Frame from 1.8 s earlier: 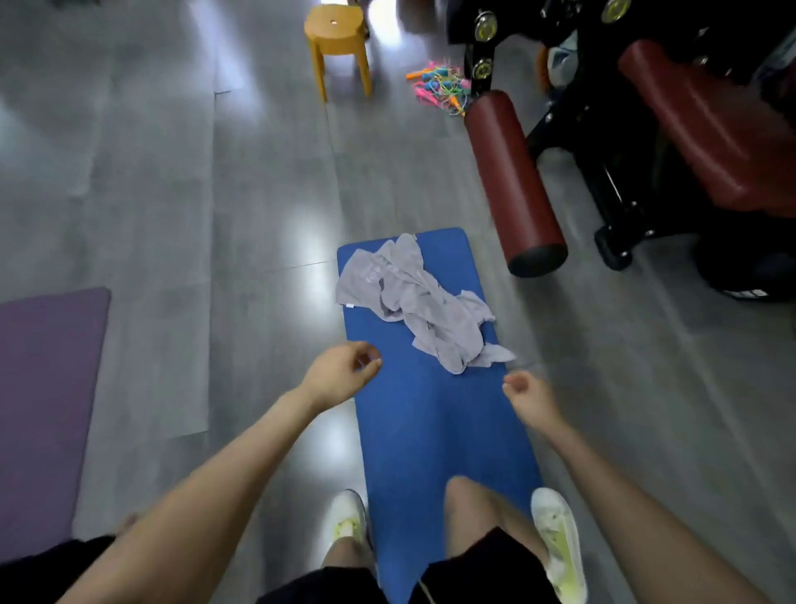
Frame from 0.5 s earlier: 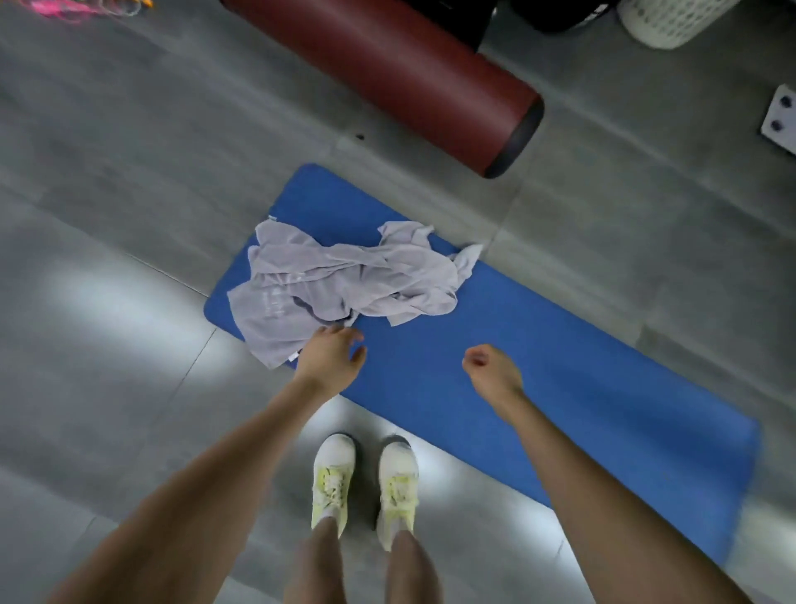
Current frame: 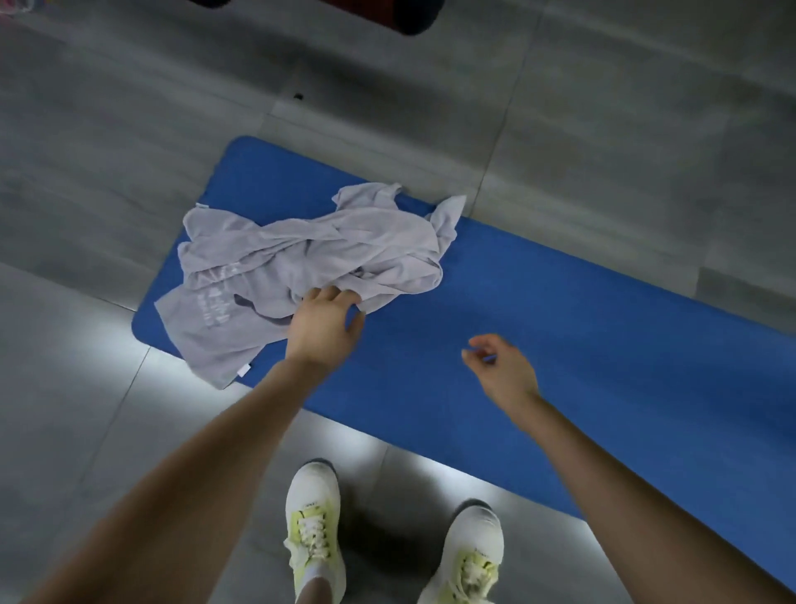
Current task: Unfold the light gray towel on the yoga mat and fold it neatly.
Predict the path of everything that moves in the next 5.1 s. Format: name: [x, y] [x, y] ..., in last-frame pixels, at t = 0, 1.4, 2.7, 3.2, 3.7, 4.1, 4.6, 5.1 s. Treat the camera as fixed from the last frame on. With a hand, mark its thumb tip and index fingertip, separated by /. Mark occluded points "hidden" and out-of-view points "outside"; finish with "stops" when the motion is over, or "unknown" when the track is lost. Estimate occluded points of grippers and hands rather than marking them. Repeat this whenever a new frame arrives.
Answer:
light gray towel with white logo: [311, 259] [358, 290] [609, 395] [704, 448] [680, 399] [674, 398] [674, 411] [674, 411]
left hand: [356, 312]/[352, 299] [469, 284]/[468, 283] [682, 365]/[676, 361] [789, 414]/[784, 412] [711, 359]/[716, 346] [598, 396]/[571, 373] [547, 378]/[548, 379] [575, 410]/[580, 408]
right hand: [465, 347]/[469, 340] [493, 331]/[510, 302] [662, 480]/[672, 455] outside outside [616, 433]/[632, 409] [635, 430]/[630, 424] [611, 361]/[618, 337]

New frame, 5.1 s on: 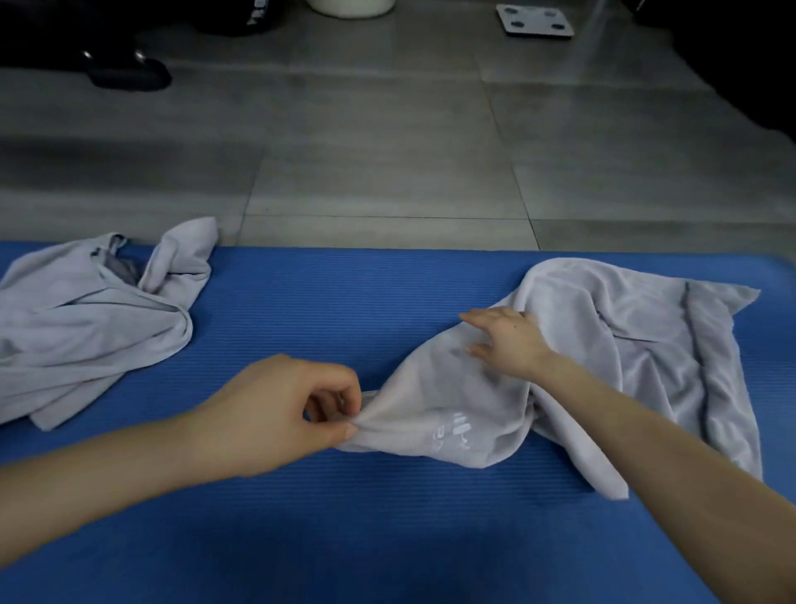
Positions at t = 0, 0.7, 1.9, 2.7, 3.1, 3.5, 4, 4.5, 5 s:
light gray towel with white logo: [560, 367] [507, 372] [478, 338] [446, 385] [435, 378] [435, 378] [536, 363] [563, 400] [512, 403]
left hand: [361, 427]/[361, 416] [347, 422]/[332, 409] [289, 426]/[273, 413] [135, 473]/[119, 493] [352, 413]/[350, 391] [432, 451]/[440, 435] [627, 465]/[617, 445] [616, 567]/[620, 525] [614, 589]/[630, 583]
right hand: [460, 343]/[458, 309] [448, 335]/[453, 331] [432, 402]/[437, 381] [422, 475]/[408, 438] [498, 515]/[493, 483] [697, 507]/[709, 498] outside outside [764, 560]/[752, 560]

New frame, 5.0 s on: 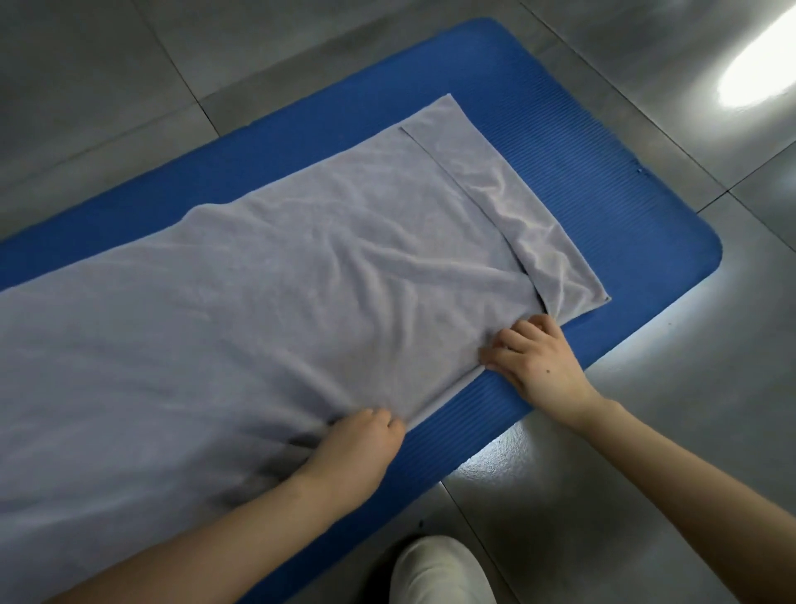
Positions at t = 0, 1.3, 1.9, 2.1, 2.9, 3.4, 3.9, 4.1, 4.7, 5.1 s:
light gray towel with white logo: [261, 330] [274, 335] [280, 338] [280, 338] [280, 338] [280, 337] [214, 368] [189, 386] [139, 429] [128, 433]
left hand: [377, 456]/[385, 444] [362, 272]/[345, 243] [361, 272]/[345, 244] [362, 273]/[347, 246] outside outside outside outside outside outside
right hand: [487, 353]/[487, 355] [422, 109]/[417, 94] [481, 172]/[484, 155] [500, 260]/[506, 232] [187, 516]/[205, 503] [217, 540]/[184, 547] outside outside outside outside

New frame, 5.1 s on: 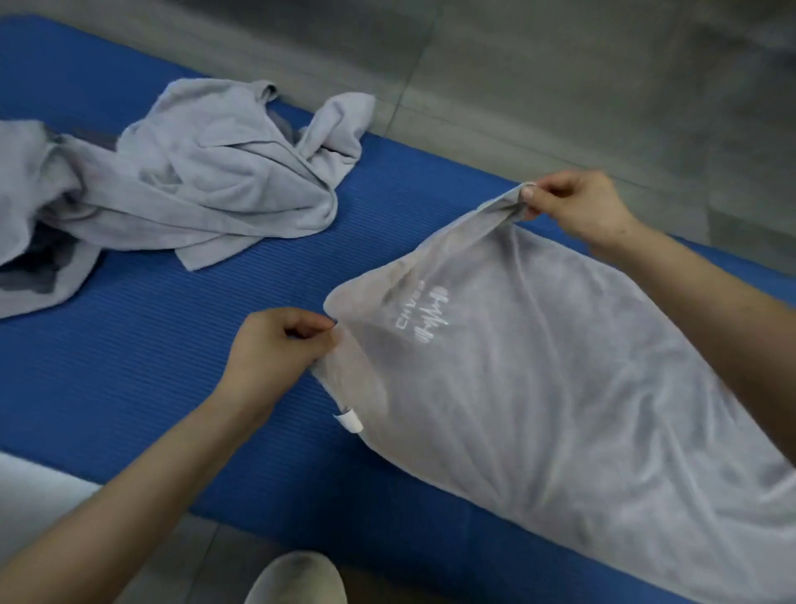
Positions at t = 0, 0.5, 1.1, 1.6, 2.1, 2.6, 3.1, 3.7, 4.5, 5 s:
light gray towel with white logo: [585, 411] [718, 480] outside outside outside outside outside [741, 473] outside outside
left hand: [338, 331]/[340, 326] [651, 449]/[654, 446] outside outside outside outside outside [678, 289]/[663, 281] [731, 540]/[715, 514] [610, 557]/[658, 564]
right hand: [521, 189]/[517, 202] outside outside outside outside outside outside outside outside outside/[745, 581]

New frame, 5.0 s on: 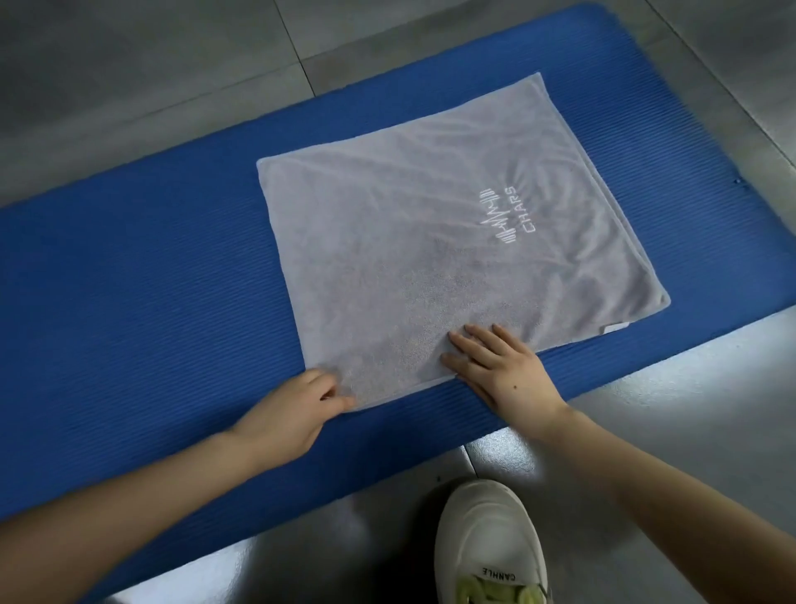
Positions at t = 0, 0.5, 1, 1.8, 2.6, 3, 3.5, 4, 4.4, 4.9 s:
light gray towel with white logo: [442, 249] [442, 261] [435, 253] [383, 267] [385, 271] [368, 272] [362, 278] [267, 318] [257, 310] [337, 340]
left hand: [309, 430]/[348, 405] [412, 357]/[413, 344] [479, 357]/[484, 326] [328, 340]/[334, 334] [382, 347]/[365, 334] [342, 364]/[328, 343] [323, 388]/[308, 382] [94, 368]/[88, 341] [283, 441]/[273, 386] [197, 462]/[244, 419]
right hand: [463, 377]/[447, 357] [598, 300]/[597, 299] [649, 285]/[650, 292] [358, 310]/[368, 307] [354, 215]/[341, 183] [308, 186]/[306, 146] [360, 228]/[361, 210] [420, 259]/[383, 245] [413, 256]/[390, 259] [493, 384]/[467, 373]

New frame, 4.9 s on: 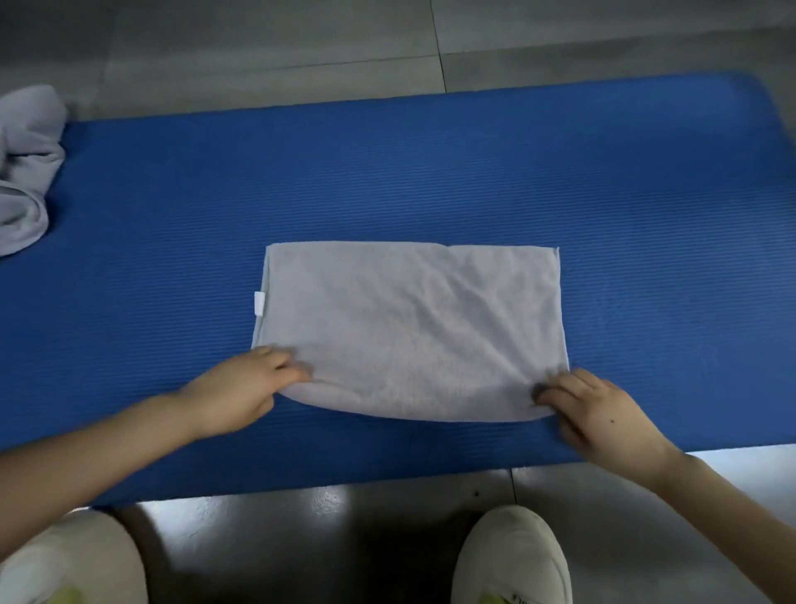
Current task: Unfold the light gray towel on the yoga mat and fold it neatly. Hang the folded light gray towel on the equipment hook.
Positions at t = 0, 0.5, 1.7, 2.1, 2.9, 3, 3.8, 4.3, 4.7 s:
light gray towel with white logo: [413, 330] [418, 299] [431, 295] [419, 255] [460, 238] [452, 225] [418, 221] hidden hidden
left hand: [258, 405]/[309, 378] [282, 242]/[286, 235] [412, 323]/[431, 280] [439, 212]/[460, 170] [438, 195]/[438, 136] [439, 218]/[435, 128] [398, 232]/[380, 184] unknown
right hand: [560, 419]/[536, 400] [568, 270]/[566, 254] [489, 300]/[470, 293] [529, 199]/[541, 193] [493, 219]/[551, 146] [478, 232]/[528, 145] [438, 231]/[455, 186] unknown

